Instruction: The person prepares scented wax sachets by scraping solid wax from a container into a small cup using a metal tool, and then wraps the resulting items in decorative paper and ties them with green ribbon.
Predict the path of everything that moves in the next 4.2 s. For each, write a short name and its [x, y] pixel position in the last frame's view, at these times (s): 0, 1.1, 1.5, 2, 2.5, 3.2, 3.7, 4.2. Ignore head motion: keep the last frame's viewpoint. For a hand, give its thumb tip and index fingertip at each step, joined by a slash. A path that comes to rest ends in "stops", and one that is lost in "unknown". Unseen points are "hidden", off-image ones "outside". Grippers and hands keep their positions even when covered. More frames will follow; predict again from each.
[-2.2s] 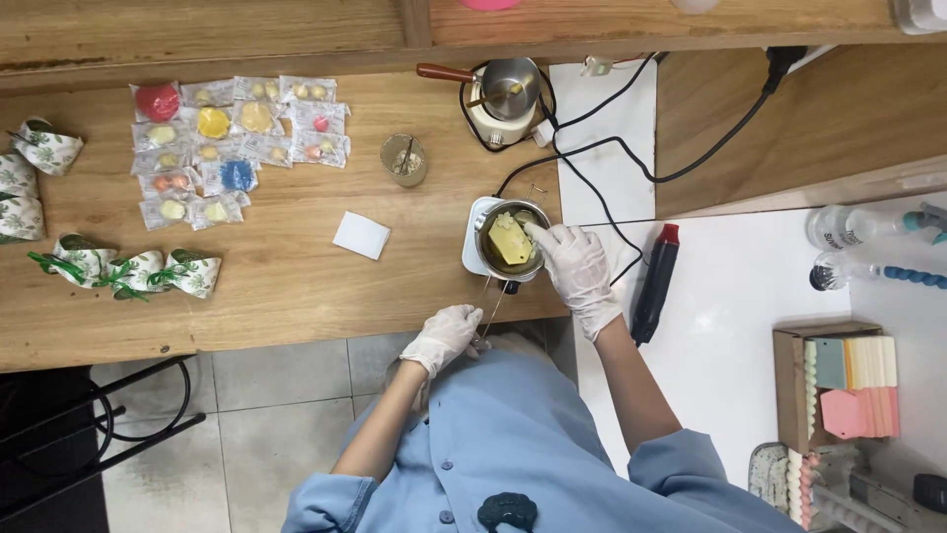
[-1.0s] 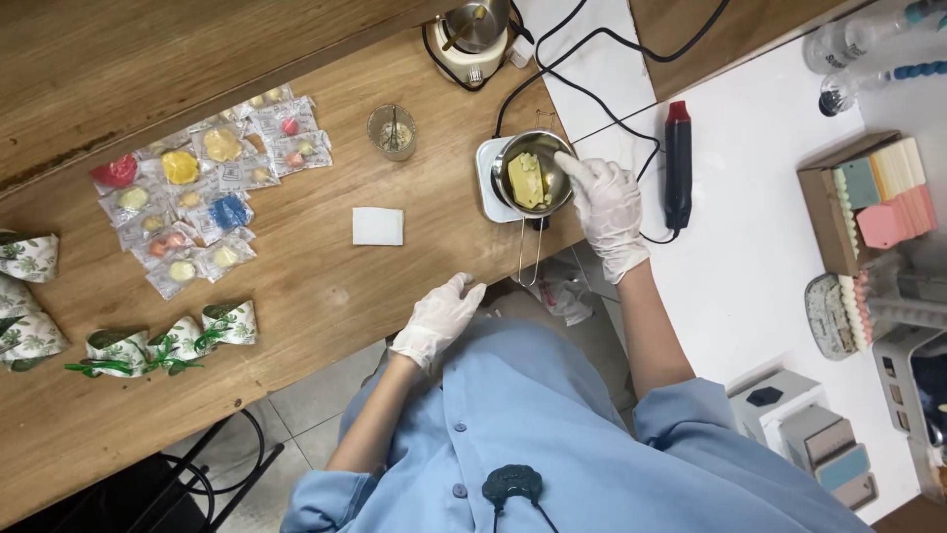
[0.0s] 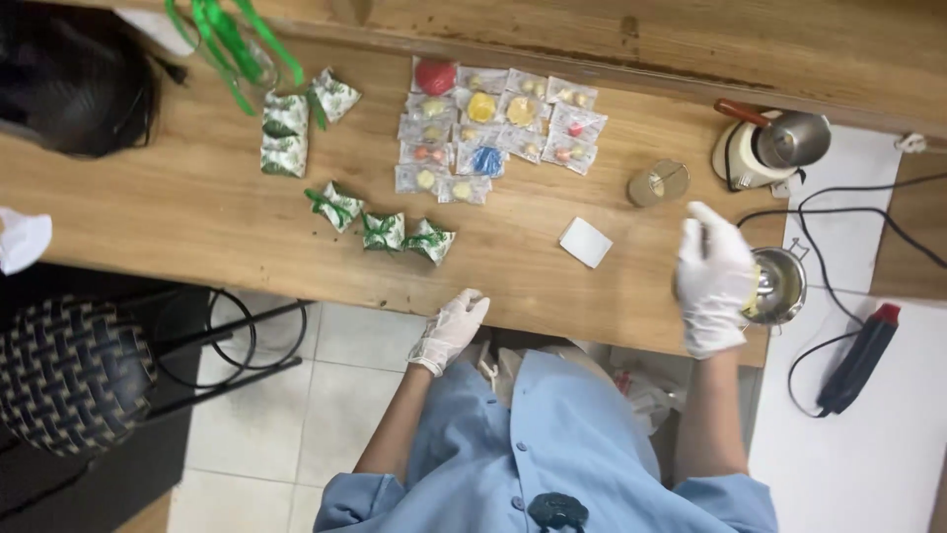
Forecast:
folded white paper: [586, 241] [617, 249] [675, 230] [685, 259] stops
leaf-print paper gift box: [431, 241] [431, 241] [431, 241] [431, 241] [491, 288] [502, 283] [504, 282] [504, 298]
green ribbon: [426, 238] [426, 238] [426, 238] [426, 238] [489, 277] [511, 259] [499, 251] [509, 263]
left hand: [487, 300]/[480, 295] [499, 292]/[491, 284] [483, 286]/[477, 278] [483, 316]/[475, 319] [506, 314]/[469, 237] [518, 313]/[494, 249] [522, 298]/[485, 243] [512, 305]/[499, 266]
right hand: [691, 221]/[698, 206] [621, 263]/[641, 247] [669, 234]/[665, 236] [477, 267]/[493, 226] [501, 291]/[493, 272] [537, 246]/[533, 230] [568, 231]/[571, 204] [531, 258]/[523, 239]

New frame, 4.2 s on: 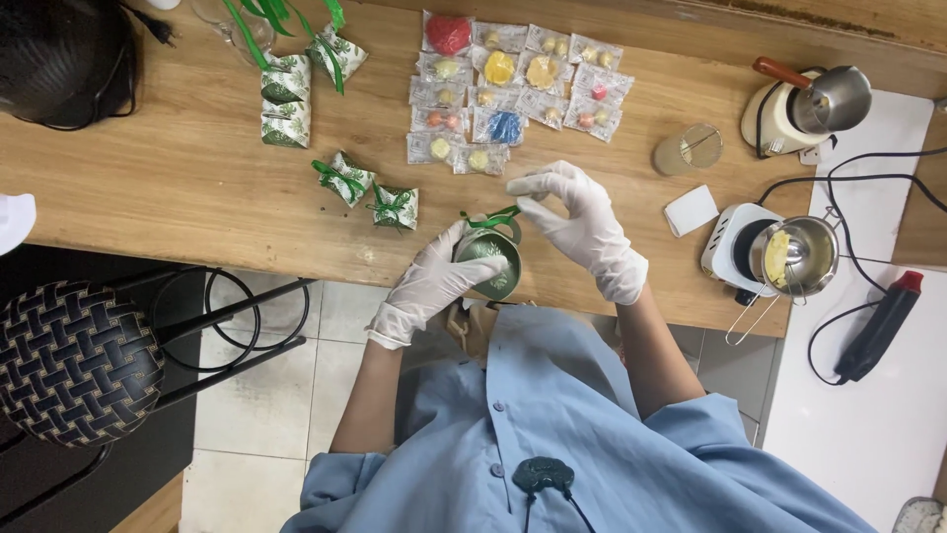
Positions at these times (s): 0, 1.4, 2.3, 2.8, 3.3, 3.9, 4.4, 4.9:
leaf-print paper gift box: [487, 259] [481, 287] [451, 223] [484, 230] [487, 228] [475, 213] [487, 229] [497, 218]
green ribbon: [493, 219] [474, 240] [573, 114] [440, 196] hidden hidden hidden hidden
left hand: [495, 267]/[481, 223] [471, 257]/[496, 247] [459, 216]/[452, 187] [501, 252]/[470, 192] [499, 243]/[471, 189] [482, 236]/[463, 178] [466, 255]/[463, 205] [486, 258]/[464, 218]
right hand: [518, 214]/[509, 192] [493, 262]/[493, 247] [615, 97]/[618, 89] [503, 166]/[495, 156] outside unknown

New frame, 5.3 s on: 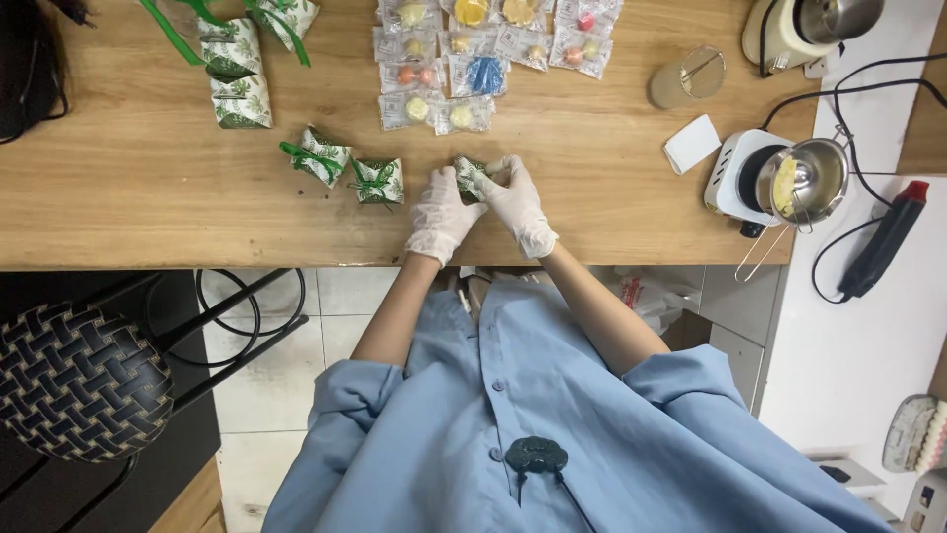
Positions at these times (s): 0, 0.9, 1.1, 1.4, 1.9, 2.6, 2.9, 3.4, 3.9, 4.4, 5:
leaf-print paper gift box: [472, 179] [488, 192] [481, 189] [464, 192] [471, 184] [479, 192] [486, 195] [476, 193] [476, 201] [474, 179] [475, 189]
clear sachet with yellow wax: hidden hidden hidden hidden hidden [483, 188] [483, 188] [483, 183] [544, 103] [520, 49] [530, 24]
left hand: [486, 203]/[448, 165] [484, 208]/[464, 186] [480, 207]/[467, 187] [513, 228]/[508, 215] [486, 198]/[472, 178] [475, 205]/[461, 192] [499, 209]/[470, 156] [495, 215]/[470, 155] [481, 213]/[448, 167] [480, 214]/[471, 191] [441, 200]/[412, 180]
right hand: [469, 178]/[489, 174] [512, 212]/[519, 213] [507, 188]/[486, 164] [477, 180]/[475, 171] [491, 194]/[495, 186] [511, 183]/[522, 170] [526, 198]/[533, 185] [490, 184]/[499, 163] [566, 108]/[567, 111] [543, 62]/[564, 63] [530, 180]/[520, 170]

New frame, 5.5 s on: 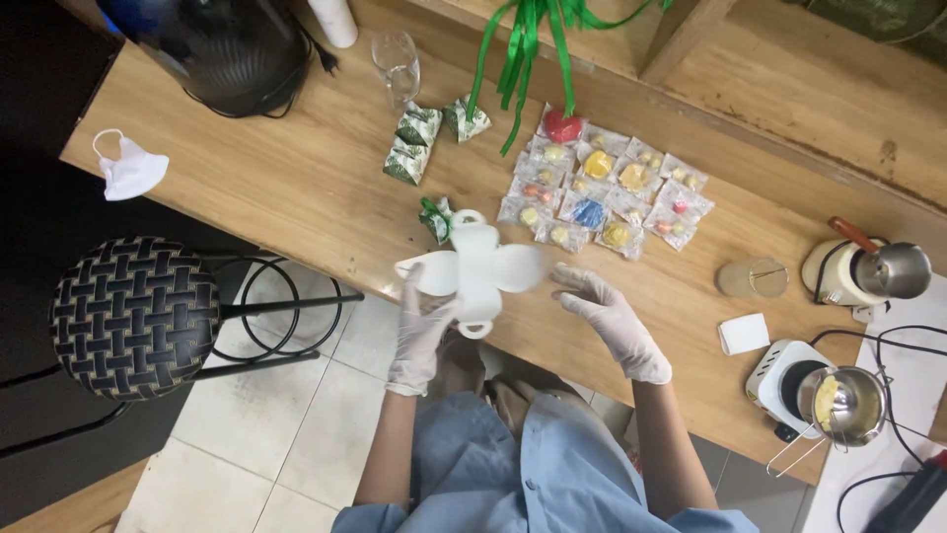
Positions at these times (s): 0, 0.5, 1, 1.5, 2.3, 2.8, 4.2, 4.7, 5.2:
leaf-print paper gift box: [475, 272] [343, 183] [354, 191] stops
leaf-print paper gift box: [498, 265] [498, 265] [498, 265] [515, 244] [567, 302] [628, 303] [557, 310] [565, 296] [582, 260]
green ribbon: [495, 264] [495, 264] [495, 264] [517, 235] [587, 251] [642, 264] [689, 278] outside hidden
left hand: [463, 309]/[432, 267] [341, 210]/[295, 190] [386, 208]/[352, 184] [490, 268]/[477, 240] [598, 317]/[590, 284] [687, 334]/[678, 263] [585, 331]/[577, 267] [589, 322]/[569, 255] [618, 289]/[589, 216]
right hand: [565, 300]/[558, 270] [521, 245]/[515, 229] [540, 251]/[544, 237] [505, 227]/[527, 219] [693, 238]/[685, 244] [690, 295]/[691, 279] [738, 311]/[740, 299] outside outside

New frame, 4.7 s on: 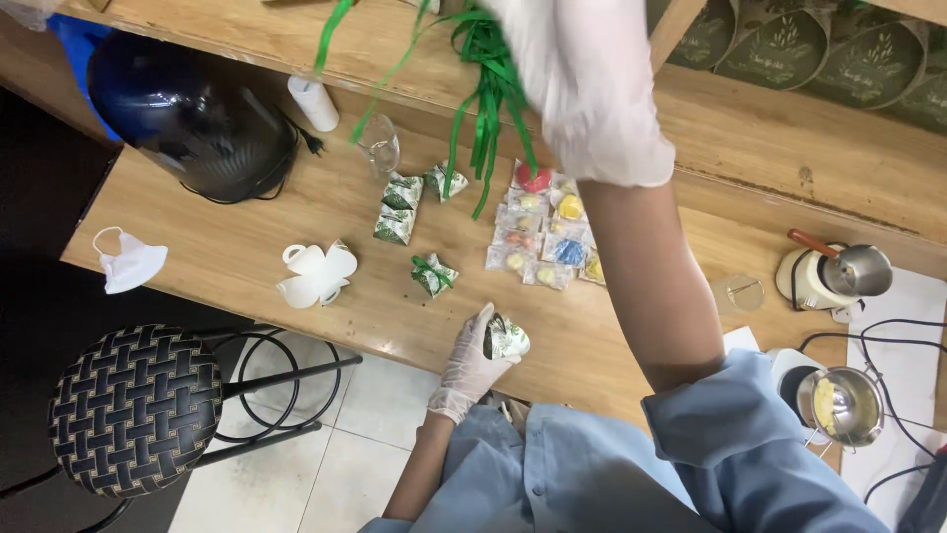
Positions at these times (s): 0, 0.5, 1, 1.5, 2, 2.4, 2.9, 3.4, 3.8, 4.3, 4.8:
leaf-print paper gift box: [506, 339] [499, 306] [541, 309] [558, 336] [537, 327] [534, 333] [532, 336] [538, 332] [519, 326] stops
left hand: [516, 360]/[487, 304] [513, 328]/[479, 271] [557, 338]/[532, 268] [562, 356]/[551, 292] [547, 348]/[519, 321] [536, 344]/[519, 321] [539, 340]/[526, 320] [535, 344]/[519, 332] [571, 368]/[558, 361] [525, 340]/[517, 326] [517, 341]/[518, 333]
right hand: outside/[474, 6] [482, 84]/[483, 73] [566, 315]/[567, 274] [582, 319]/[570, 297] [543, 327]/[547, 320] [532, 332]/[547, 326] [531, 330]/[530, 326] [564, 335]/[560, 307] [537, 333]/[534, 325] stops

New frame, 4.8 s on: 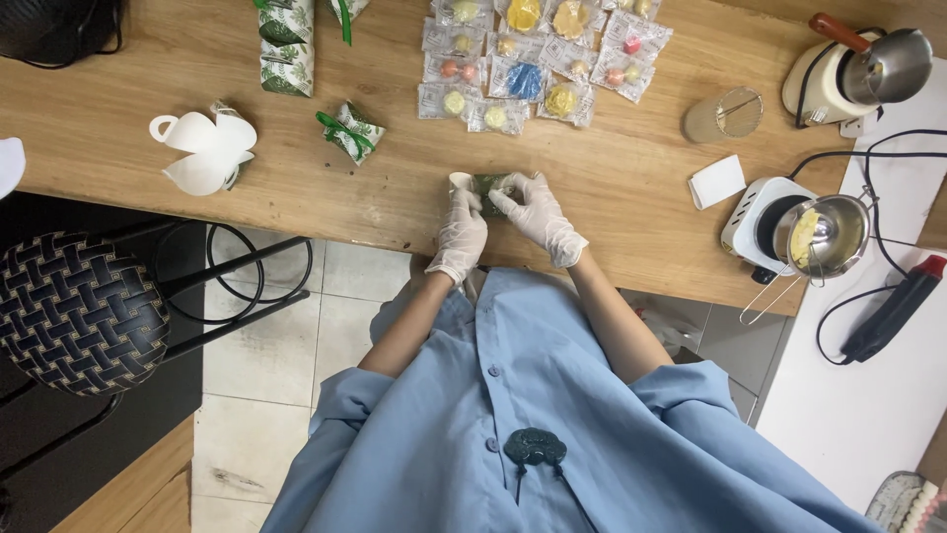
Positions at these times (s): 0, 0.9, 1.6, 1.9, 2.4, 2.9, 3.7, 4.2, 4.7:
leaf-print paper gift box: [482, 194] [452, 193] [164, 173] [182, 182] [202, 172] stops
leaf-print paper gift box: [352, 132] [352, 132] [352, 132] [352, 132] [352, 132] [352, 132] [352, 132] [352, 132] [364, 164]
green ribbon: [345, 130] [345, 130] [345, 130] [345, 130] [345, 130] [345, 130] [345, 130] [345, 130] [362, 159]
clear sachet with light blue wax: hidden [452, 232] [210, 360] [174, 365] [142, 303] [381, 234] [662, 129] [625, 136] [625, 136]
left hand: [477, 209]/[476, 199] [471, 248]/[451, 189] [292, 338]/[215, 311] [262, 342]/[181, 321] [229, 292]/[159, 263] [400, 289]/[320, 191] [500, 287]/[462, 219] [398, 204]/[314, 143] [389, 185]/[323, 132]
right hand: [492, 197]/[496, 185] [520, 206]/[499, 185] [241, 191]/[226, 174] [205, 150]/[182, 129] [208, 185]/[199, 164] [407, 231]/[405, 205] [653, 160]/[667, 142] [574, 218]/[575, 199] [556, 226]/[550, 209]

